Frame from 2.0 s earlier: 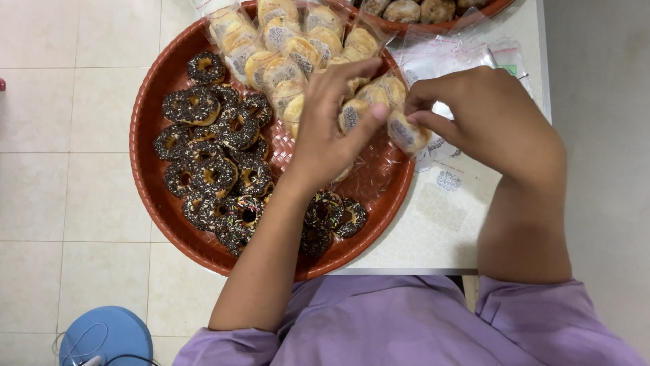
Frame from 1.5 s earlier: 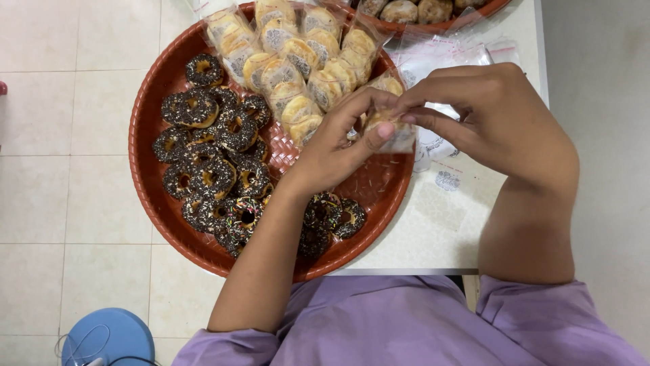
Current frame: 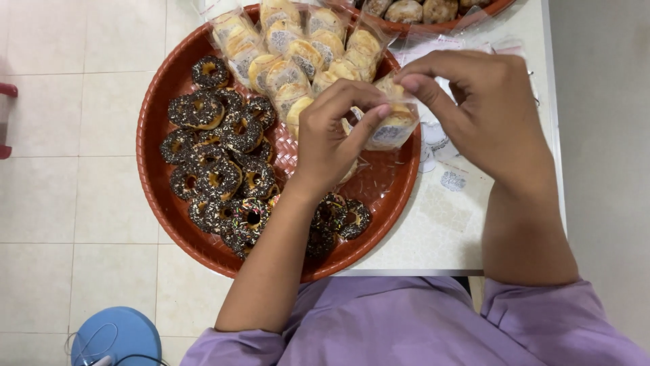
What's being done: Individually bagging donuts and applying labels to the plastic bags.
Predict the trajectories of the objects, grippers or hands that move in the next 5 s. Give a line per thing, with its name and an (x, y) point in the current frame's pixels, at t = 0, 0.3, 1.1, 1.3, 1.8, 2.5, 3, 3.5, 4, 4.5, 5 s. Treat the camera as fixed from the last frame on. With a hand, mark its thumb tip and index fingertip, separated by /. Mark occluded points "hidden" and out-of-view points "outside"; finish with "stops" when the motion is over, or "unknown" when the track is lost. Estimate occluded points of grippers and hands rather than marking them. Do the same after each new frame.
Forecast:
bagged plain donut with label: (392, 124) (390, 130) (386, 125) (387, 123) (383, 110) (375, 110) (372, 108) (371, 105) (369, 100) (364, 93) (365, 93)
left hand: (389, 110)/(385, 105) (393, 113)/(387, 106) (385, 113)/(376, 114) (382, 110)/(379, 107) (360, 94)/(355, 94) (354, 88)/(347, 92) (348, 84)/(341, 90) (343, 82)/(334, 88) (340, 82)/(329, 85) (333, 78)/(320, 73) (331, 81)/(325, 74)
right hand: (399, 79)/(401, 81) (378, 114)/(388, 105) (380, 117)/(395, 122) (379, 111)/(394, 116) outside/(490, 22) outside/(495, 21) (480, 4)/(447, 55) (397, 73)/(414, 61) (387, 63)/(393, 70) (387, 56)/(397, 67) (390, 52)/(400, 68)

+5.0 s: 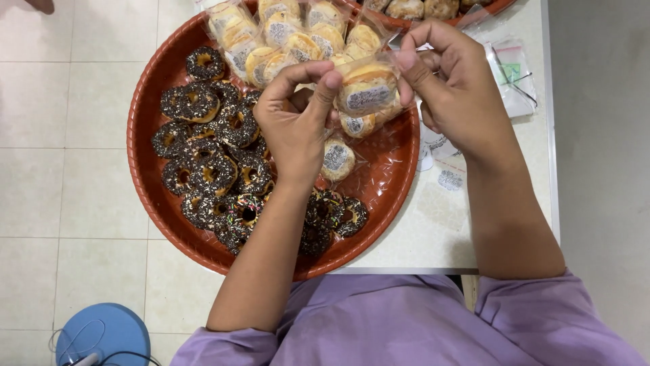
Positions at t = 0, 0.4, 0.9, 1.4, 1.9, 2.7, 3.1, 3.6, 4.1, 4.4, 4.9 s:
bagged plain donut with label: (368, 90) (366, 95) (363, 89) (364, 82) (360, 82) (365, 81) (361, 80) (362, 89) (361, 83) (361, 77) (361, 78)
left hand: (333, 77)/(326, 69) (330, 72)/(330, 77) (330, 73)/(329, 75) (329, 73)/(327, 79) (326, 73)/(324, 84) stops
right hand: (394, 49)/(404, 66) (394, 54)/(400, 68) (392, 57)/(400, 71) (391, 54)/(398, 65) (388, 52)/(396, 66) (407, 41)/(407, 58) (388, 67)/(385, 48) (386, 56)/(397, 69) (389, 53)/(395, 61) (386, 59)/(392, 68) (390, 53)/(397, 62)

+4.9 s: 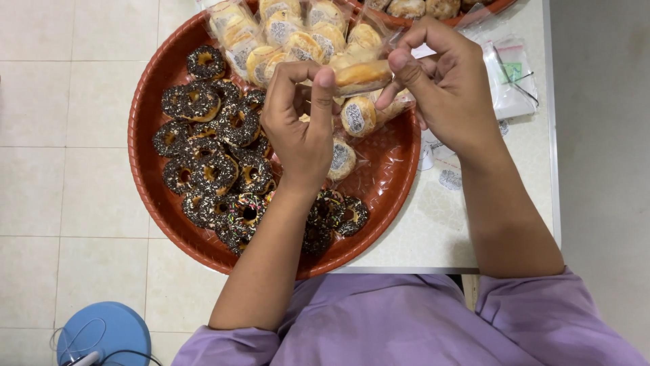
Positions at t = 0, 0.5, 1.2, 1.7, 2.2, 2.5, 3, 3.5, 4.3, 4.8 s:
bagged plain donut with label: (362, 76) (357, 71) (349, 56) (349, 62) (368, 67) (368, 77) (363, 114) (400, 118) (407, 139) (395, 146)
left hand: (324, 76)/(327, 85) (322, 73)/(323, 90) (314, 77)/(316, 96) (317, 85)/(313, 100) (341, 93)/(350, 61) (322, 94)/(344, 59) (265, 70)/(283, 59) (311, 101)/(326, 110) (324, 96)/(342, 95) (322, 95)/(338, 93)
right hand: (391, 52)/(398, 61) (386, 52)/(391, 70) (388, 59)/(397, 76) (382, 81)/(392, 64) (411, 42)/(389, 28) (398, 86)/(379, 49) (367, 136)/(363, 105) (399, 124)/(430, 127) (404, 151)/(418, 155) (393, 135)/(416, 120)

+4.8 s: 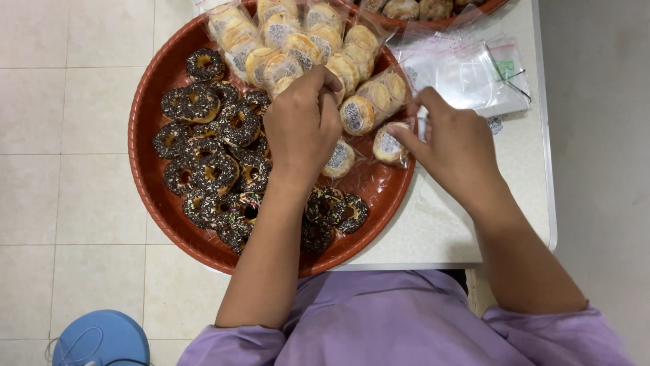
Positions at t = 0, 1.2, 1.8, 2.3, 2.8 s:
bagged plain donut with label: (392, 143) (377, 133) stops
bagged plain donut with label: (391, 87) (400, 111) (407, 105) (406, 111) (403, 106)
left hand: (320, 94)/(335, 92) (266, 237)/(262, 230) unknown
right hand: (389, 133)/(411, 118) (411, 114)/(419, 118) (421, 110)/(432, 107) (424, 113)/(436, 114) (421, 106)/(428, 103)

